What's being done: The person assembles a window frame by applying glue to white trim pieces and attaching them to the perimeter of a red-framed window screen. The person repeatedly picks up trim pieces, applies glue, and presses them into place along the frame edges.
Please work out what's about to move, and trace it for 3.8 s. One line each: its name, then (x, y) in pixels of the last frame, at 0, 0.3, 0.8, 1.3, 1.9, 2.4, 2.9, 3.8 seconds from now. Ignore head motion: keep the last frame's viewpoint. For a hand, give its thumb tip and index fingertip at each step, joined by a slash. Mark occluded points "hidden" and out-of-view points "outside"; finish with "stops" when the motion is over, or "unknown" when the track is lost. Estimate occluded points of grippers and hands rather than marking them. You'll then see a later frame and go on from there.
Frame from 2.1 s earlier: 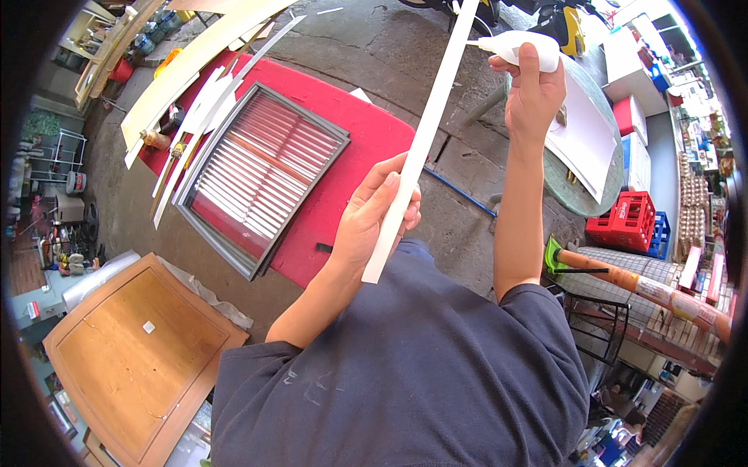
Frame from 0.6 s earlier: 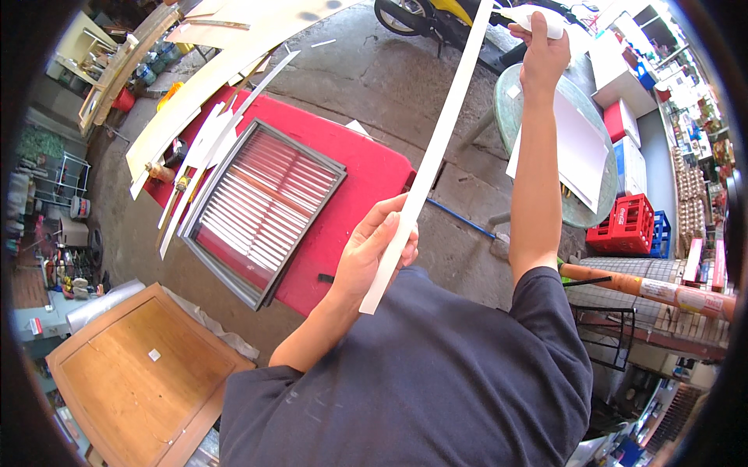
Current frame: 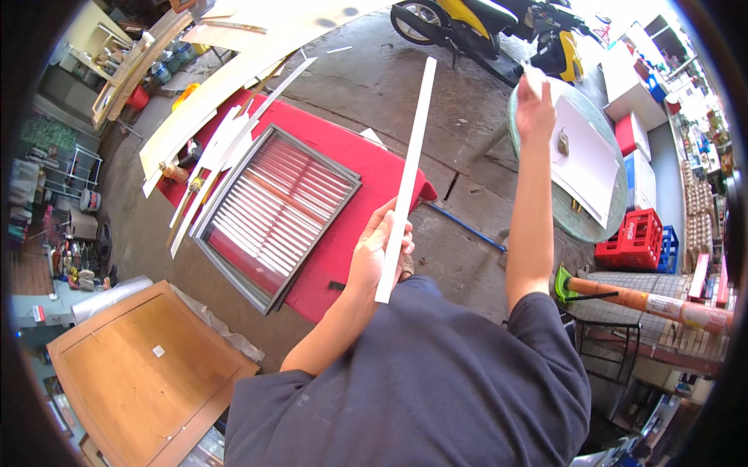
long white trim strip: (411, 172) (375, 181) (353, 188) (335, 199) (320, 185) (297, 184) (240, 274) (297, 247)
white glue bottle: (533, 79) (457, 152) (400, 179) (390, 180) stops
left hand: (385, 212)/(400, 198) (359, 214)/(370, 203) (341, 229)/(350, 217) (335, 243)/(341, 230) (338, 244)/(340, 229) (321, 262)/(330, 244) (218, 327)/(217, 321) (260, 286)/(261, 280)
right hand: (545, 83)/(536, 77) (466, 153)/(454, 146) (398, 184)/(399, 177) (385, 186)/(389, 175) (395, 202)/(392, 200) (305, 203)/(288, 203) (256, 269)/(247, 267) (301, 249)/(295, 250)

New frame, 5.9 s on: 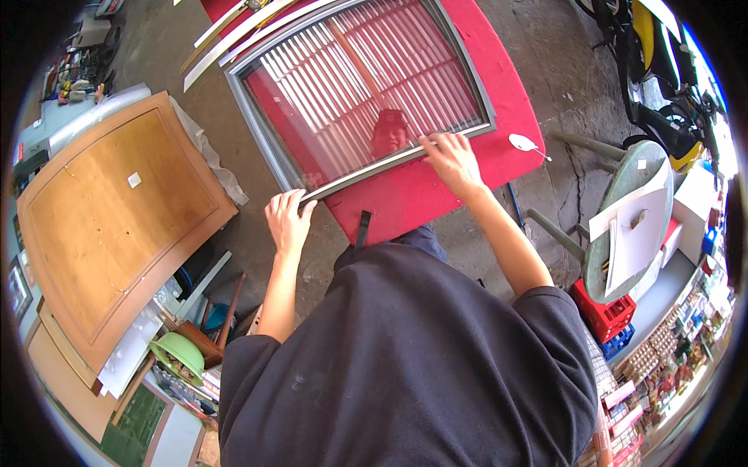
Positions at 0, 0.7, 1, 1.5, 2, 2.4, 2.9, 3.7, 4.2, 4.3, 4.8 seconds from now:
left hand: (316, 200)/(306, 189) (309, 203)/(304, 197) (311, 203)/(305, 196) (311, 199)/(305, 194) (317, 200)/(307, 193) (318, 199)/(309, 193) (311, 198)/(304, 191) (302, 215)/(293, 209) (297, 222)/(296, 213) (299, 221)/(296, 213) (316, 209)/(308, 203)
right hand: (431, 157)/(424, 138) (486, 136)/(477, 125) (466, 142)/(463, 133) (363, 180)/(360, 174) (480, 134)/(474, 127) (463, 138)/(459, 132) (356, 177)/(353, 171) (491, 155)/(495, 129) (499, 152)/(487, 135) (499, 151)/(487, 133) (430, 166)/(423, 153)

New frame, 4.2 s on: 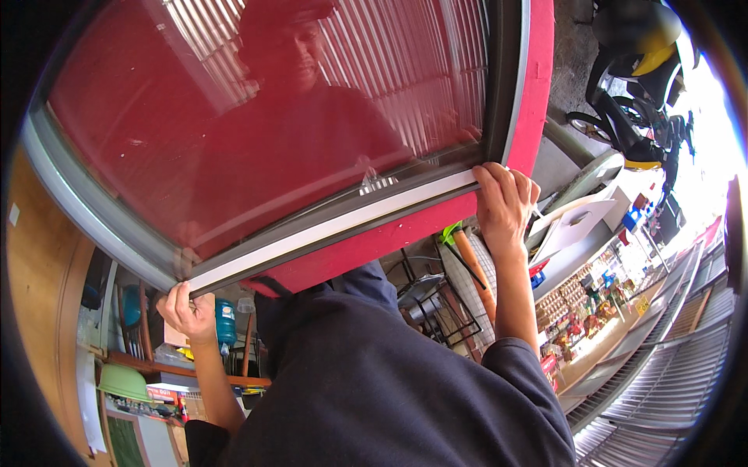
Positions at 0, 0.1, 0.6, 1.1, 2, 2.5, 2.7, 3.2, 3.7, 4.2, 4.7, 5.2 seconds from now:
left hand: (188, 289)/(183, 282) (190, 287)/(183, 282) (207, 270)/(194, 269) (210, 253)/(176, 246) (206, 241)/(194, 243) (203, 244)/(192, 246) (204, 244)/(193, 246) (203, 246)/(193, 245) (204, 242)/(192, 243) (201, 250)/(190, 251) (211, 249)/(198, 246) (209, 262)/(189, 249)
right hand: (482, 190)/(477, 168) (484, 188)/(478, 167) (380, 214)/(371, 192) (217, 258)/(205, 247) (456, 147)/(451, 137) (444, 146)/(441, 135) (346, 180)/(339, 167) (209, 244)/(202, 237) (432, 145)/(429, 131) (459, 148)/(457, 142) (223, 247)/(217, 240) (216, 256)/(211, 248)

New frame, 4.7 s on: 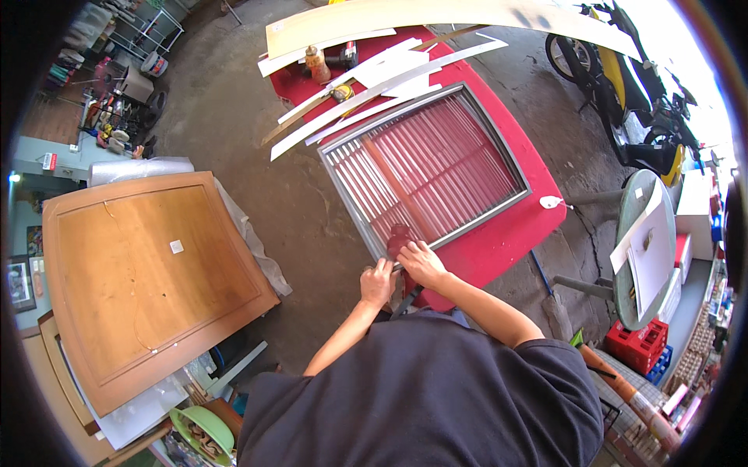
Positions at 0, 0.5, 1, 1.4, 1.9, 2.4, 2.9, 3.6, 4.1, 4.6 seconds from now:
white glue bottle: (550, 202) (550, 202) (550, 202) (550, 202) (550, 202) (550, 202) (546, 206) (531, 227) (446, 270) (445, 269)
shorter white trim strip: hidden hidden hidden hidden (383, 61) (369, 53) (458, 143) (439, 158) (425, 151) (357, 171)
left hand: (397, 273)/(390, 267) (397, 271)/(388, 259) (343, 142)/(336, 139) (355, 87)/(351, 77) (349, 79)/(349, 71) (339, 74)/(343, 75) (390, 157)/(394, 143) (407, 186)/(418, 187) (387, 181)/(401, 175) (352, 181)/(367, 171)
right hand: (407, 265)/(405, 260) (403, 267)/(402, 259) (470, 260)/(473, 260) (449, 185)/(451, 187) (318, 104)/(328, 98) (509, 252)/(508, 254) (533, 204)/(553, 213) (522, 224)/(529, 228) (441, 267)/(451, 270) (440, 265)/(452, 270)

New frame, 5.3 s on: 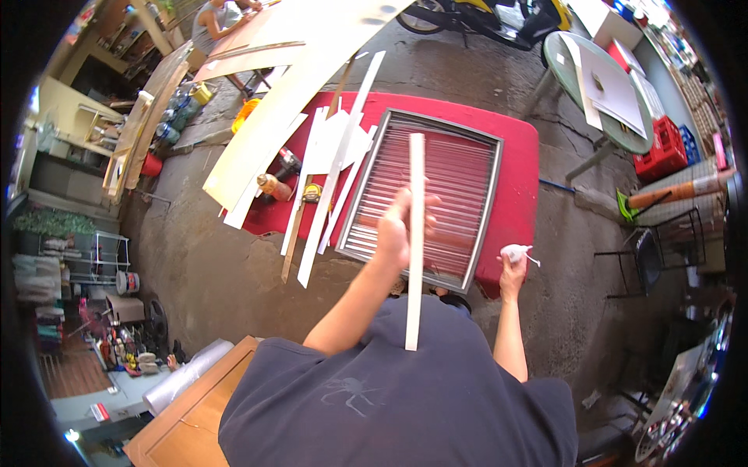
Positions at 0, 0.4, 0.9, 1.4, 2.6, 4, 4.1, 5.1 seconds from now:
white glue bottle: (514, 252) (523, 258) (552, 289) (581, 324) (572, 319) (578, 310) (578, 310) (615, 287)
shorter white trim strip: (417, 239) (461, 235) (521, 219) (566, 251) (559, 251) (561, 253) (562, 253) (568, 260)
left hand: (404, 190)/(422, 182) (428, 286)/(447, 270) (493, 241)/(507, 229) (544, 255)/(556, 252) (541, 253)/(551, 251) (541, 258)/(550, 253) (540, 259)/(551, 254) (539, 269)/(553, 260)
right hand: (506, 251)/(511, 247) (521, 265)/(523, 258) (548, 301)/(549, 285) (566, 332)/(567, 315) (549, 326)/(556, 313) (559, 314)/(565, 305) (562, 313)/(568, 303) (608, 285)/(609, 277)

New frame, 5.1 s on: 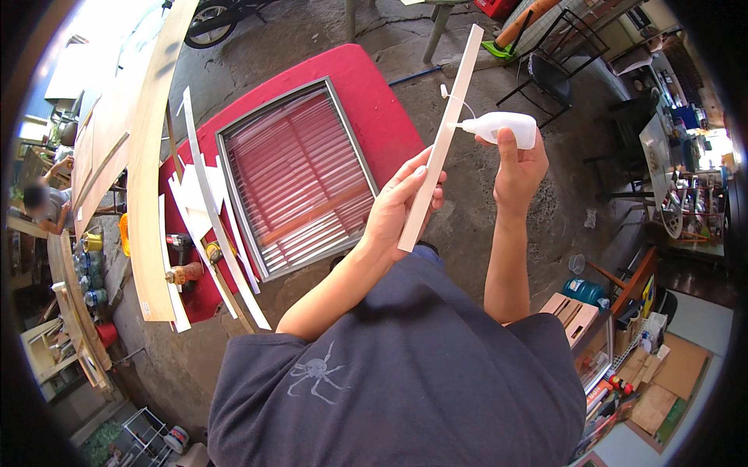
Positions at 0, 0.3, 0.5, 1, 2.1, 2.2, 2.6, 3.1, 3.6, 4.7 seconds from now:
white glue bottle: (503, 128) (508, 105) (511, 89) (513, 63) (518, 33) (516, 34) (453, 84) (407, 129) (395, 147) (390, 148)
shorter white trim strip: (444, 135) (441, 135) (439, 131) (433, 131) (418, 129) (414, 130) (363, 137) (309, 186) (321, 237) (332, 242)
left hand: (419, 168)/(431, 147) (415, 168)/(429, 147) (413, 165)/(426, 143) (406, 167)/(420, 145) (394, 163)/(408, 146) (390, 162)/(404, 146) (351, 170)/(355, 156) (300, 231)/(300, 220) (276, 263)/(283, 257) (296, 257)/(299, 251)
right hand: (504, 129)/(502, 119) (512, 104)/(508, 96) (511, 89)/(509, 83) (513, 62)/(512, 59) (524, 34)/(519, 32) (524, 37)/(517, 33) (462, 93)/(449, 89) (402, 141)/(404, 135) (393, 156)/(401, 147) (392, 222)/(388, 212)

